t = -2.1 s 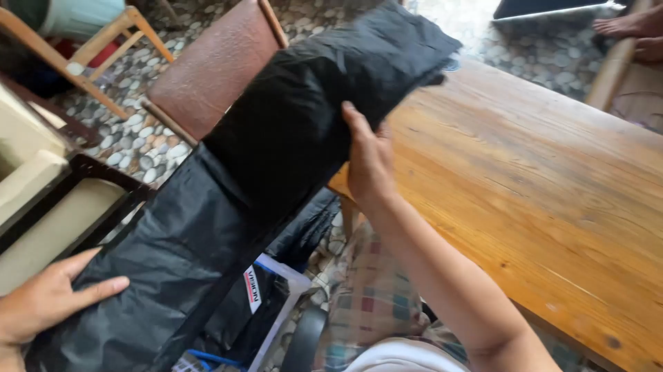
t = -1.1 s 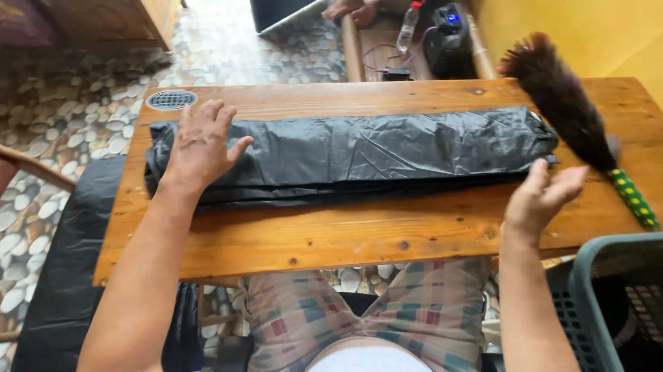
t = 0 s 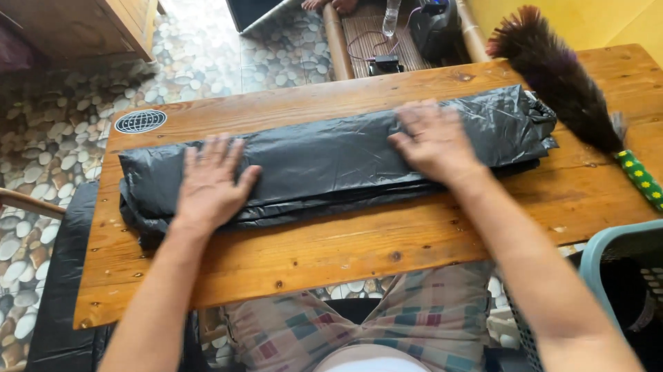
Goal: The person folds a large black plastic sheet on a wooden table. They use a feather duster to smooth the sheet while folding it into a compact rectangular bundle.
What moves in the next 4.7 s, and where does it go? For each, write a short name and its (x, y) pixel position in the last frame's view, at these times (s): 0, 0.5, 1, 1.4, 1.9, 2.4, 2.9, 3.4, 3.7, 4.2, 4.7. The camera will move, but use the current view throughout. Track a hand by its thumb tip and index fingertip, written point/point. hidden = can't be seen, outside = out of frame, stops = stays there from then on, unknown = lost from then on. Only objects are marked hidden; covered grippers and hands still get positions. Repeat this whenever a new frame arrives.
black plastic sheet: (337, 165) (342, 169) (357, 161) (349, 159) (369, 156) (354, 159) (355, 152) (353, 154) (350, 159) stops
feather duster with green handle: (580, 103) (570, 95) (511, 126) (435, 165) (324, 214) (427, 185) (258, 276) (313, 227) (571, 178) (546, 112) (565, 106)
left hand: (260, 169)/(242, 142) (154, 178)/(144, 164) (148, 170)/(141, 157) (133, 164)/(138, 150) (130, 165)/(129, 144) (172, 172)/(148, 155) (137, 165)/(137, 145) (184, 174)/(179, 156) (208, 184)/(194, 156) (265, 200)/(264, 189) (255, 174)/(251, 177)
right hand: (393, 138)/(398, 109) (587, 109)/(585, 87) unknown

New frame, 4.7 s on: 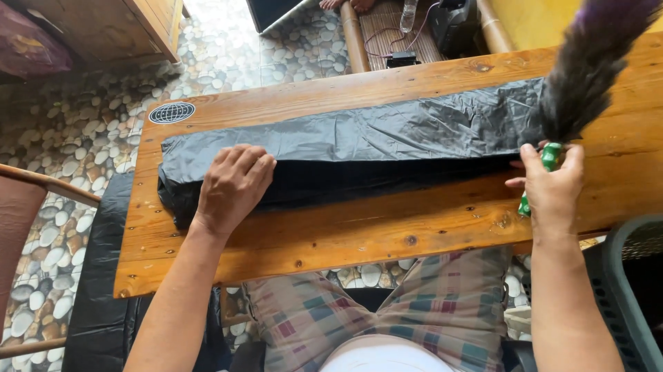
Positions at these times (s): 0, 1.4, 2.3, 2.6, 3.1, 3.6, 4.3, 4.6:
black plastic sheet: (363, 150) (360, 115) (366, 121) (375, 123) (362, 125) (373, 125) (371, 129) (394, 121)
feather duster with green handle: (577, 93) (514, 12) (440, 56) (284, 168) (510, 125) (330, 158) (508, 118) (372, 160)
left hand: (273, 159)/(269, 162) (258, 115)/(248, 90) (221, 130)/(207, 109) (216, 132)/(210, 116) (221, 132)/(208, 112) (223, 132)/(209, 105) (215, 123)/(203, 106) (194, 118)/(193, 110)
right hand: (527, 144)/(547, 148) (497, 62)/(504, 61) (445, 126)/(455, 115) (350, 228)/(339, 194) (494, 196)/(496, 176) (367, 239)/(365, 207) (508, 178)/(509, 175) (397, 230)/(392, 206)

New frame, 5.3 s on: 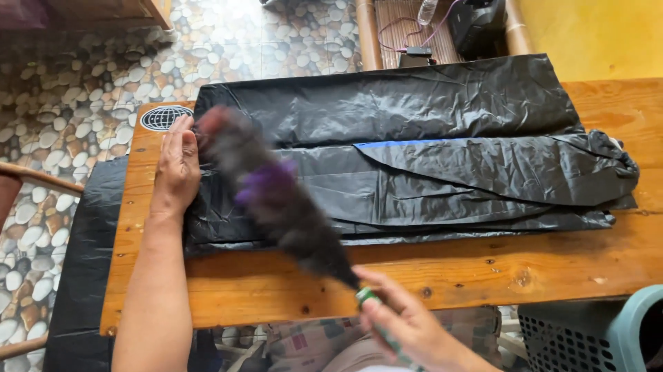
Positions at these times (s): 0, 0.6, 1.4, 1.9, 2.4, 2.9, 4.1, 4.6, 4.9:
black plastic sheet: (399, 155) (397, 163) (397, 175) (404, 176) (389, 169) (390, 163) (394, 157) (394, 155) (397, 159)
feather duster with green handle: (300, 227) (545, 194) outside outside (474, 202) (446, 208) (346, 188) (356, 182) (353, 184)
left hand: (191, 135)/(193, 119) (284, 168)/(281, 137) (447, 169)/(458, 146) (468, 118)/(447, 123) (423, 110)/(418, 93) (405, 114)/(409, 107) (175, 135)/(177, 129) (179, 138)/(179, 131) (186, 139)/(181, 128)
right hand: (373, 305)/(357, 269) (516, 297)/(519, 268) (622, 314)/(627, 293) (625, 323)/(640, 292) (518, 313)/(518, 272) (490, 303)/(486, 260) (343, 286)/(342, 250) (361, 296)/(360, 255) (411, 290)/(403, 251)

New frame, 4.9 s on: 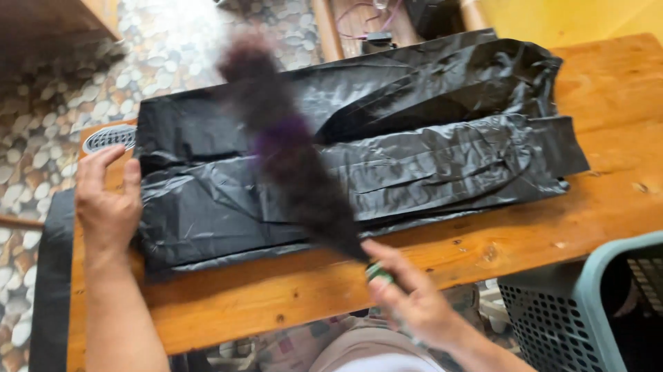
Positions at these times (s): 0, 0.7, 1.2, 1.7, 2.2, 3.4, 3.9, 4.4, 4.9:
black plastic sheet: (357, 153) (355, 153) (367, 151) (367, 152) (345, 156) (347, 150) (347, 148) (343, 149) (344, 157)
feather duster with green handle: (311, 186) (598, 154) (602, 158) (602, 154) (600, 148) (496, 152) (534, 154) (369, 175) (428, 164)
left hand: (130, 161)/(124, 151) (338, 228)/(337, 199) (361, 202)/(357, 209) (355, 110)/(346, 117) (319, 79)/(314, 100) (330, 130)/(321, 137) (280, 165)/(275, 135) (224, 163)/(216, 138) (201, 168)/(193, 146)
right hand: (380, 285)/(369, 246) (552, 225)/(559, 216) (563, 227)/(567, 219) (567, 226)/(568, 216) (549, 225)/(557, 216) (475, 255)/(485, 221) (510, 233)/(514, 212) (368, 274)/(365, 240) (468, 230)/(459, 211)

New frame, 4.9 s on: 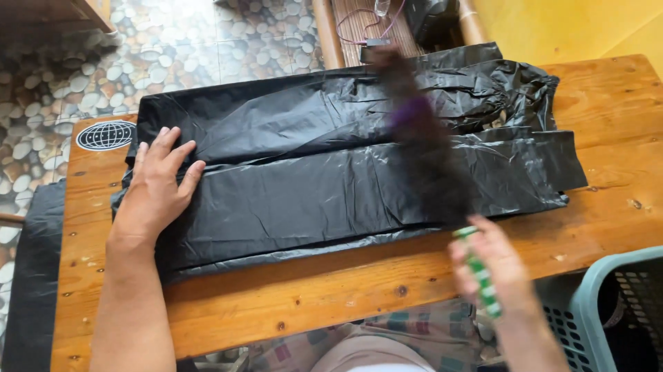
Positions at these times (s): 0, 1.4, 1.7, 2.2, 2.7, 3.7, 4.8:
black plastic sheet: (347, 160) (362, 152) (354, 158) (362, 156) (369, 157) (341, 150) (367, 146)
feather duster with green handle: (433, 170) (354, 234) (602, 182) (602, 180) (609, 180) (600, 182) (359, 211)
left hand: (200, 165)/(193, 143) (268, 198)/(264, 187) (289, 246)/(289, 215) (304, 230)/(307, 221) (301, 185)/(300, 189) (285, 106)/(273, 111) (175, 140)/(157, 116)
right hand: (472, 238)/(463, 218) (433, 320)/(422, 281) (537, 249)/(538, 245) (542, 238)/(544, 233) (546, 241)/(547, 235) (524, 278)/(525, 255) (416, 307)/(402, 293)

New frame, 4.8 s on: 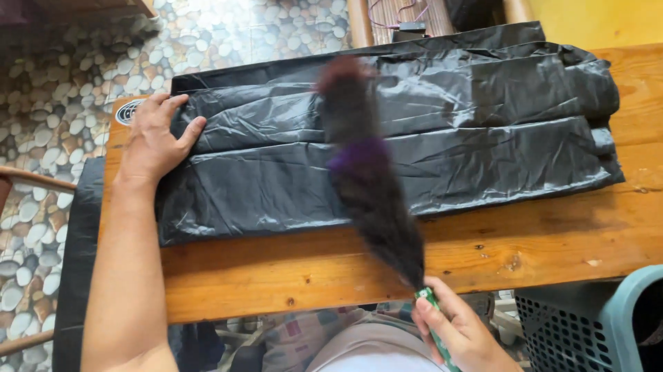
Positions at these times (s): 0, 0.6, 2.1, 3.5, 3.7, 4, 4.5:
black plastic sheet: (388, 136) (375, 136) (355, 138) (361, 142) (360, 141) (364, 142) (363, 151)
feather duster with green handle: (375, 202) (374, 173) (601, 168) outside outside outside outside
left hand: (201, 122)/(186, 99) (189, 120)/(187, 102) (189, 124)/(176, 98) (192, 225)/(198, 187) (205, 261)/(211, 212) (207, 242)/(219, 205) (192, 238)/(214, 222)
right hand: (426, 303)/(413, 288) (369, 269)/(360, 267) (584, 234)/(586, 228) outside (646, 190)/outside (554, 205)/(539, 149) (614, 202)/(541, 160)

